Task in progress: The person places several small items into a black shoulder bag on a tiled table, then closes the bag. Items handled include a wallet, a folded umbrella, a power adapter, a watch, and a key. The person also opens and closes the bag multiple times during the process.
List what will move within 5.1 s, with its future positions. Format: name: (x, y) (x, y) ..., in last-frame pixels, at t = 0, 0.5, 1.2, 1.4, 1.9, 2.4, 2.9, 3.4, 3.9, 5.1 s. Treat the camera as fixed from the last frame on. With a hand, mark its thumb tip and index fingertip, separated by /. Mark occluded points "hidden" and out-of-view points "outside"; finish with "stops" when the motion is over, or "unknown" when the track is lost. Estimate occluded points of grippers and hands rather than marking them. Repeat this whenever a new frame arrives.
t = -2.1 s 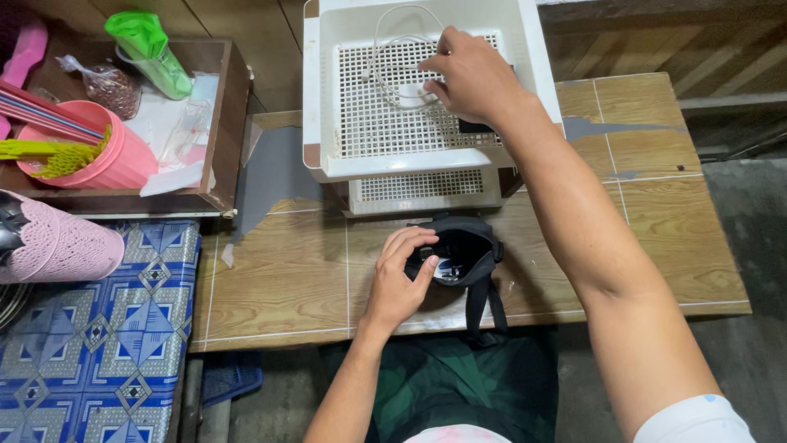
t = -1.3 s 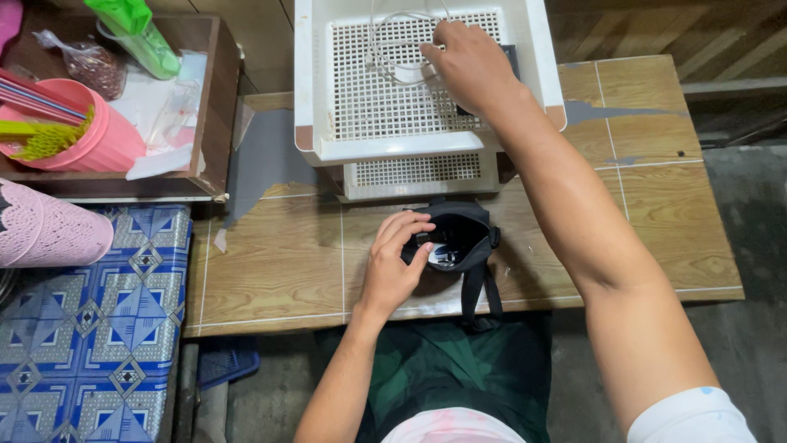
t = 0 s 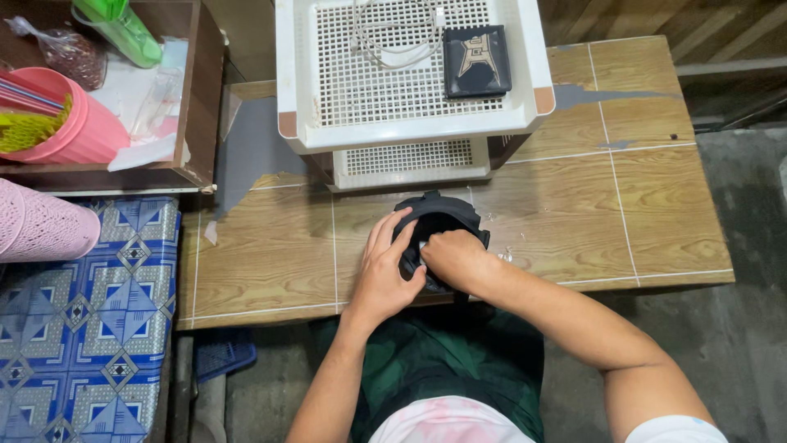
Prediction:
black shoulder bag: (440, 229) (443, 234) (452, 242) (452, 242) (452, 242) (452, 242) (452, 242) (444, 236) (442, 234) (436, 234)
dark sunglasses: hidden (458, 224) (447, 191) (440, 186) (445, 206) (437, 202) (467, 84) (428, 71) (423, 70) (419, 70)
left hand: (422, 269)/(416, 223) (415, 255)/(413, 216) (411, 205)/(418, 195) (429, 208)/(428, 184) (430, 224)/(438, 205) (388, 172)/(414, 175) (401, 204)/(419, 195) (414, 232)/(416, 220) (418, 238)/(420, 226) (421, 284)/(417, 229)
right hand: (439, 264)/(443, 261) (511, 226)/(500, 202) (481, 223)/(484, 196) (444, 252)/(450, 228) (488, 204)/(469, 176) (481, 224)/(468, 214) (469, 121)/(477, 97) (435, 121)/(433, 93) (431, 118)/(425, 105) (440, 261)/(436, 257)

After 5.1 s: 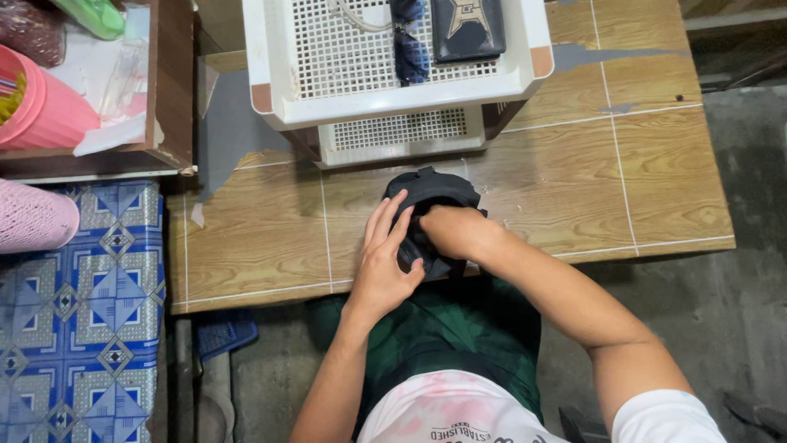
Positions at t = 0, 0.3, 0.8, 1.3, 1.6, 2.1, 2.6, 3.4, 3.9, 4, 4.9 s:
white power adapter: hidden hidden (443, 218) (456, 207) (448, 202) (426, 105) (373, 31) (376, 49) stops
left hand: (418, 263)/(413, 206) (423, 264)/(415, 209) (422, 236)/(419, 197) (427, 215)/(413, 178) (417, 196)/(406, 168) (415, 201)/(412, 182) (414, 219)/(409, 201) (413, 227)/(409, 202) (417, 241)/(405, 199) (417, 243)/(406, 200) (422, 251)/(407, 199)
right hand: (437, 237)/(433, 233) (434, 238)/(427, 237) (462, 229)/(453, 200) (481, 223)/(474, 191) (470, 224)/(467, 189) (439, 140)/(445, 96) (382, 66)/(363, 36) (395, 105)/(389, 91) (454, 262)/(442, 243) (453, 264)/(443, 246) (409, 232)/(404, 227)

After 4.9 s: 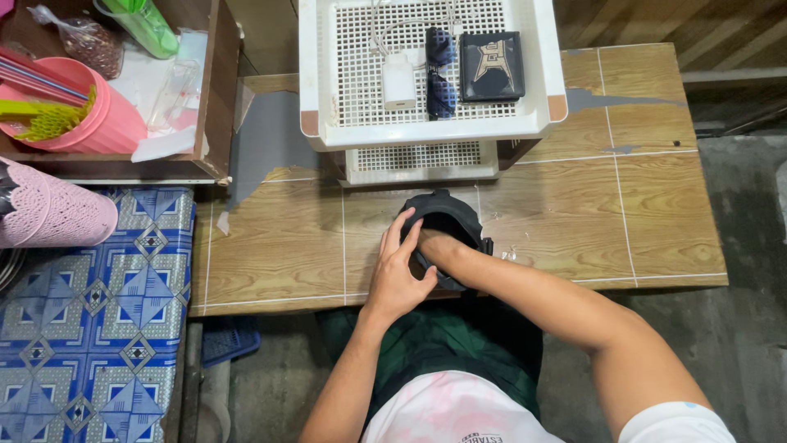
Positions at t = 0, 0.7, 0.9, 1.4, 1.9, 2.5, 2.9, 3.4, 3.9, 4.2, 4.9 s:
black shoulder bag: (444, 229) (444, 222) (445, 226) (457, 226) (457, 226) (457, 226) (457, 226) (457, 226) (457, 226) (455, 213) (460, 216)
gold wristwatch: hidden (439, 236) (446, 220) (418, 216) (426, 208) (382, 92) (387, 96) (375, 98) (370, 83) stops
left hand: (434, 270)/(422, 220) (424, 240)/(420, 217) (411, 230)/(407, 217) (415, 209)/(421, 196) (420, 198)/(398, 190) (420, 199)/(416, 186) (371, 98)/(364, 75) (377, 65)/(371, 55) (369, 51)/(365, 49) (371, 57)/(366, 51) (356, 70)/(360, 52)
right hand: (418, 251)/(413, 246) (442, 246)/(440, 231) (452, 226)/(457, 208) (431, 248)/(429, 226) (428, 189)/(422, 181) (381, 68)/(382, 73) (389, 69)/(385, 73) (385, 94)/(382, 76) (409, 151)/(404, 133) (452, 231)/(451, 217) (467, 256)/(467, 237)

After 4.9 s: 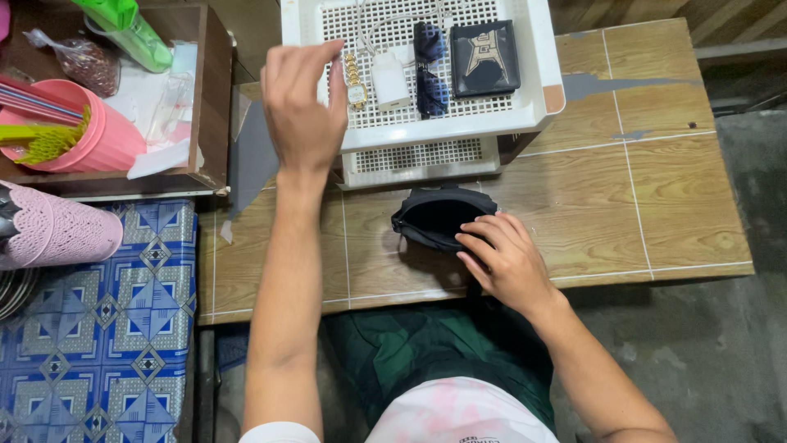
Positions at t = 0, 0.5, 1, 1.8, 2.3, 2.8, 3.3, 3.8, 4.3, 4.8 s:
left hand: (336, 70)/(337, 52) (398, 246)/(397, 211) (392, 246)/(389, 226) (406, 249)/(397, 238) (417, 253)/(402, 231) (415, 238)/(409, 234) (412, 238)/(396, 226) (388, 213)/(385, 197) (378, 212)/(371, 196) (425, 240)/(421, 219)
right hand: (461, 257)/(460, 236) (401, 248)/(398, 221) (396, 254)/(397, 235) (404, 251)/(410, 243) (436, 237)/(446, 235) (462, 236)/(472, 235) (503, 236)/(505, 238) (454, 283)/(459, 279) (457, 247)/(461, 225) (440, 239)/(439, 216)

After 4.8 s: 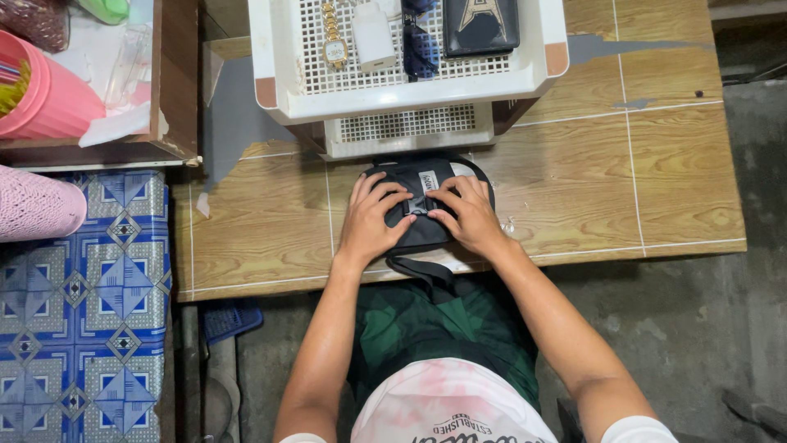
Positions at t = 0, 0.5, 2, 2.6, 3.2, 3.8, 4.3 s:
black shoulder bag: (424, 204) (423, 204) (401, 210) (410, 202) (405, 185) (405, 183) (413, 174)
left hand: (413, 218)/(409, 196) (410, 218)/(406, 202) (359, 258)/(364, 256) (377, 233)/(376, 232) (399, 227)/(383, 226) (397, 220)/(382, 216) (390, 204)/(344, 195)
right hand: (430, 216)/(428, 192) (427, 222)/(426, 197) (445, 201)/(446, 174) (442, 212)/(445, 190) (406, 239)/(411, 224) (429, 194)/(438, 192) (433, 180)/(441, 179)

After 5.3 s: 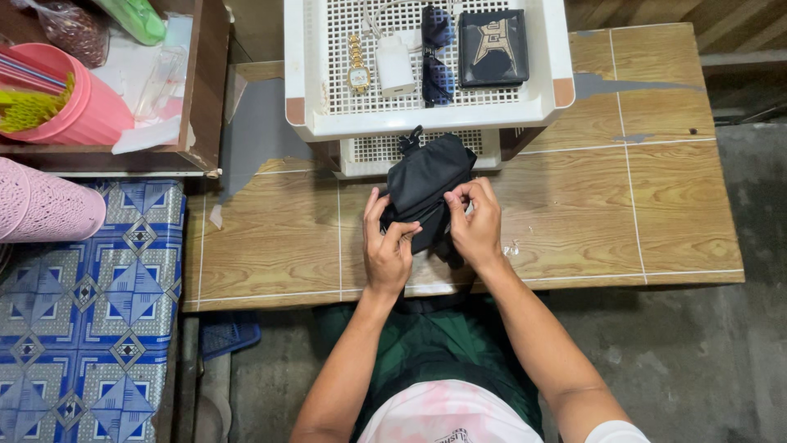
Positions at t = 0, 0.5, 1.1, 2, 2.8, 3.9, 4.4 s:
black shoulder bag: (428, 193) (431, 196) (426, 195) (460, 219) (457, 217) (431, 206) (420, 200)
metal keys on ring: hidden hidden hidden hidden hidden (444, 227) (453, 203)
left hand: (416, 225)/(412, 226) (414, 229)/(411, 231) (407, 228)/(408, 210) (434, 256)/(449, 238) (432, 249)/(445, 234) (417, 237)/(417, 218) (405, 233)/(403, 212)
right hand: (449, 192)/(454, 196) (470, 181)/(475, 186) (447, 239)/(441, 224) (437, 280)/(442, 258) (446, 267)/(448, 260) (460, 230)/(452, 213) (469, 202)/(471, 192)

